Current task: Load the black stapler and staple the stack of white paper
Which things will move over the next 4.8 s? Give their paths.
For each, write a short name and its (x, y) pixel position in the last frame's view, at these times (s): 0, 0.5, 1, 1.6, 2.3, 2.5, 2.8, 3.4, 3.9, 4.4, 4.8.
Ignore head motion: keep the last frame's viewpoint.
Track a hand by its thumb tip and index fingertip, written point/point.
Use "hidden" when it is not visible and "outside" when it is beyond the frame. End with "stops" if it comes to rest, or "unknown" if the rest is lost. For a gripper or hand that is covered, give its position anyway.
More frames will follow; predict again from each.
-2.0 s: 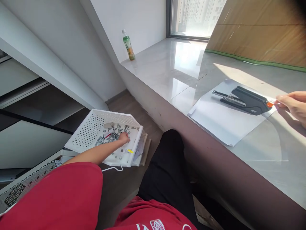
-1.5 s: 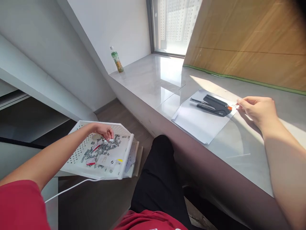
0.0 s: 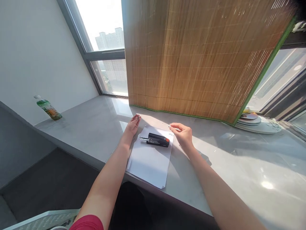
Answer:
small silver staple strip: (138, 116) (141, 119) (142, 120) (142, 120) (143, 117) (145, 117) (153, 119) (157, 122) stops
small silver staple strip: (169, 127) (145, 135) (143, 137) (143, 137) hidden hidden hidden hidden hidden hidden hidden
left hand: (140, 116)/(138, 115) (142, 116)/(140, 117) (143, 117)/(140, 117) (143, 117)/(141, 117) (145, 117)/(143, 116) (146, 116)/(143, 116) (144, 114)/(143, 115) (139, 120)/(139, 122) (142, 146)/(143, 139) (143, 147)/(148, 139) (128, 134)/(126, 129)
right hand: (168, 127)/(168, 126) (145, 135)/(143, 135) (146, 138)/(143, 138) (146, 138)/(143, 138) (144, 119)/(143, 118) (145, 119)/(145, 121) (152, 119)/(154, 119) (159, 134)/(160, 133) (160, 142)/(158, 136) (160, 143)/(158, 135) (159, 142)/(162, 141)

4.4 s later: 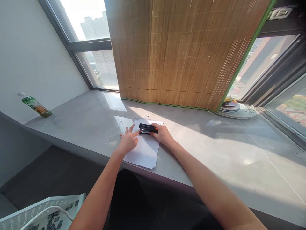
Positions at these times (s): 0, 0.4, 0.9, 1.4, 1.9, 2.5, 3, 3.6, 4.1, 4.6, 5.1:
black stapler with orange button: (148, 129) (147, 129) (146, 128) (146, 128) (146, 128) (151, 129) (178, 134) (184, 135) stops
stack of white paper: (144, 145) (144, 145) (144, 145) (144, 145) (141, 142) (148, 145) (179, 152) (185, 155) (188, 156) (189, 159) (189, 159)
left hand: (135, 138)/(140, 131) (121, 128)/(119, 124) (120, 127)/(119, 125) (122, 132)/(120, 126) (129, 133)/(129, 127) (140, 141)/(141, 132) (169, 149)/(167, 138) (175, 150)/(172, 138) (173, 149)/(169, 140) (166, 132)/(169, 130) (162, 127)/(166, 128)
right hand: (150, 134)/(148, 126) (148, 133)/(151, 132) (174, 135)/(176, 140) (229, 150)/(224, 139) (253, 148)/(249, 152) (277, 140)/(281, 152) (255, 143)/(261, 153) (225, 139)/(229, 147) (190, 138)/(190, 133) (194, 133)/(192, 132) (194, 135)/(194, 133)

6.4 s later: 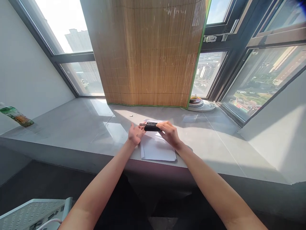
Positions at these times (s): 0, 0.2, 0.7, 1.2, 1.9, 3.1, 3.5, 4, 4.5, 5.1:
black stapler with orange button: (153, 127) (152, 129) (160, 124) (157, 130) (157, 130) (156, 133) (156, 133) (159, 129) stops
small silver staple strip: hidden hidden (138, 127) (147, 125) (164, 121) (186, 115) hidden hidden hidden hidden
left hand: (132, 122)/(143, 121) (137, 123)/(144, 122) (137, 124)/(137, 119) (148, 131)/(148, 125) (144, 129)/(146, 125) (133, 115)/(133, 116) (146, 119)/(148, 120) (149, 122)/(152, 122) (150, 127)/(151, 129) (145, 127)/(147, 127)
right hand: (160, 128)/(156, 128) (158, 131)/(152, 132) (162, 126)/(162, 123) (157, 130)/(158, 124) (163, 122)/(163, 118) (183, 114)/(183, 116) (155, 132)/(152, 124) (159, 128)/(155, 123) stops

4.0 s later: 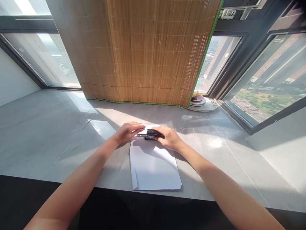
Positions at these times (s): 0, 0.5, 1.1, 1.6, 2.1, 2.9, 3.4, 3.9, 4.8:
black stapler with orange button: (154, 134) (154, 135) (154, 134) (151, 138) (169, 121) (175, 125) (174, 126) (168, 125) (166, 126)
stack of white paper: (154, 160) (154, 160) (154, 160) (154, 160) (154, 160) (144, 153) (146, 158) (149, 161) (149, 161)
left hand: (142, 131)/(145, 130) (144, 136)/(145, 138) (137, 137)/(139, 136) (145, 137)/(142, 138) (136, 122)/(134, 126) (134, 120)/(132, 122) (137, 122)/(135, 124) (138, 124)/(138, 126) (139, 124)/(138, 126)
right hand: (156, 137)/(150, 130) (157, 137)/(150, 131) (156, 137)/(151, 131) (154, 141)/(148, 134) (169, 124)/(167, 118) (175, 127)/(171, 122) (170, 127)/(168, 124) (166, 123)/(163, 122) (165, 124)/(162, 125)

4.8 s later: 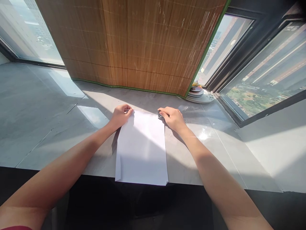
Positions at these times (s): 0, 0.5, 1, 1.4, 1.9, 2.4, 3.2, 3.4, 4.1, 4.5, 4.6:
black stapler with orange button: (162, 115) (160, 117) (167, 115) (173, 109) (143, 128) (145, 129) (157, 129) (178, 130) (183, 132) stops
stack of white paper: (142, 148) (142, 149) (145, 147) (146, 149) (143, 150) (143, 150) (161, 150) (182, 151) (185, 152) stops
right hand: (161, 112)/(157, 113) (159, 114)/(158, 119) (170, 118)/(167, 113) (173, 113)/(176, 111) (145, 135)/(148, 131) (149, 121)/(149, 124) (157, 131)/(152, 119) (177, 131)/(172, 121) (221, 102)/(218, 115) (207, 107)/(211, 115) (207, 107)/(211, 115)

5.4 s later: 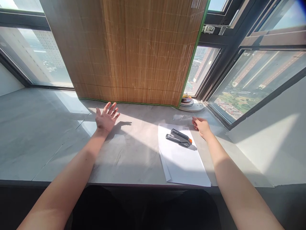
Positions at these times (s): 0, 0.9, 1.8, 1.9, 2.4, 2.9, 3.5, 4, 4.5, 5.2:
black stapler with orange button: (179, 138) (179, 138) (179, 138) (179, 138) (179, 138) (179, 138) (179, 138) (167, 136) (110, 134) (109, 132)
stack of white paper: (182, 155) (182, 155) (182, 155) (182, 155) (182, 155) (182, 155) (183, 156) (166, 153) (109, 151) (107, 147)
left hand: (97, 105)/(108, 104) (110, 105)/(111, 110) (110, 105)/(111, 113) (110, 105)/(112, 113) (111, 105)/(113, 112) (114, 105)/(114, 112) (114, 106)/(115, 112) (105, 104)/(106, 110) (64, 114)/(66, 120) (68, 134)/(69, 135)
right hand: (191, 117)/(194, 122) (188, 117)/(191, 123) (187, 118)/(189, 124) (187, 118)/(189, 124) (187, 118)/(189, 125) (179, 120)/(178, 120) (172, 125)/(170, 118) (161, 124)/(158, 117) (111, 123)/(110, 117) (151, 122)/(152, 126)

